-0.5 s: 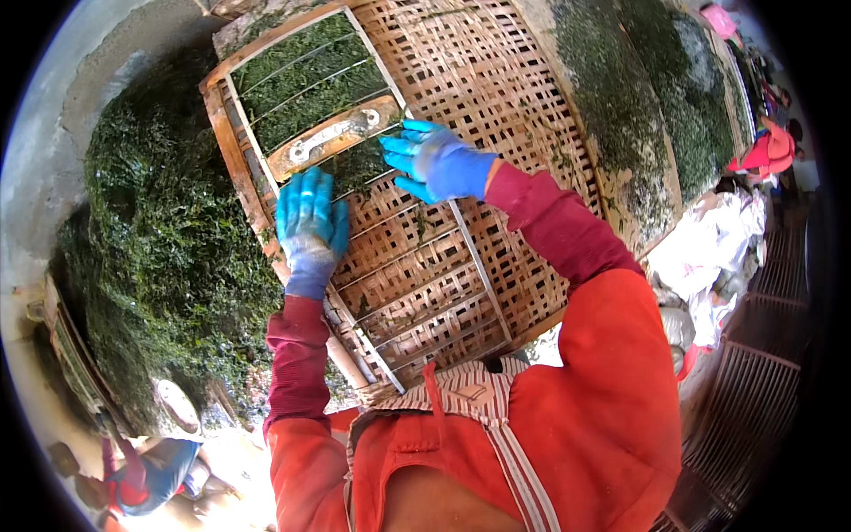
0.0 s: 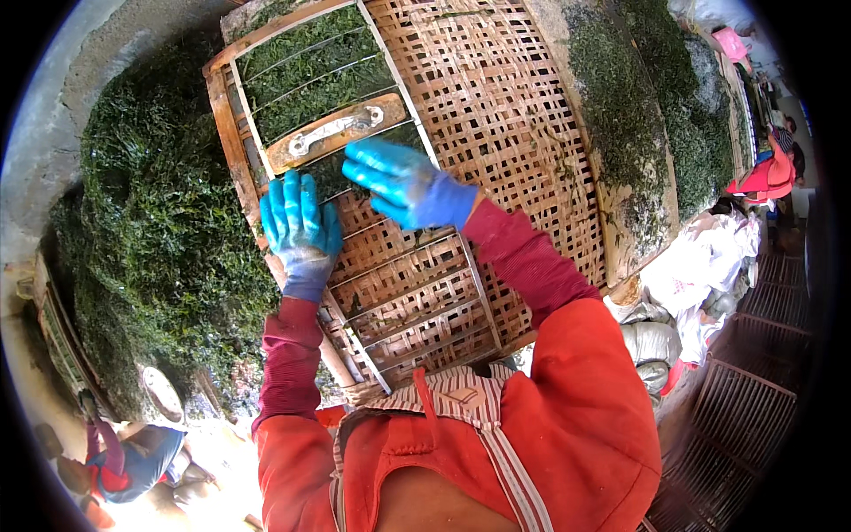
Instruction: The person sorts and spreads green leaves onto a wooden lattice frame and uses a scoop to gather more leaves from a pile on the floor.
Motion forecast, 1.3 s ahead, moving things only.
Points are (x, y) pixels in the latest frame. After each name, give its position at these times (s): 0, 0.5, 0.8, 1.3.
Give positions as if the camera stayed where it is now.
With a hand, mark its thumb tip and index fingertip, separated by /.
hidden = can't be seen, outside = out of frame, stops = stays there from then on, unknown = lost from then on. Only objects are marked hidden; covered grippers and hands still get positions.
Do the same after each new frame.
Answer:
wooden press board with metal handle: (336, 132) (336, 132) (337, 130) (349, 158)
left hand: (329, 208)/(309, 174) (311, 211)/(292, 183) (326, 141)/(316, 130) (373, 156)/(366, 131)
right hand: (371, 204)/(347, 165) (379, 140)/(372, 99) (410, 168)/(412, 146) (362, 104)/(363, 87)

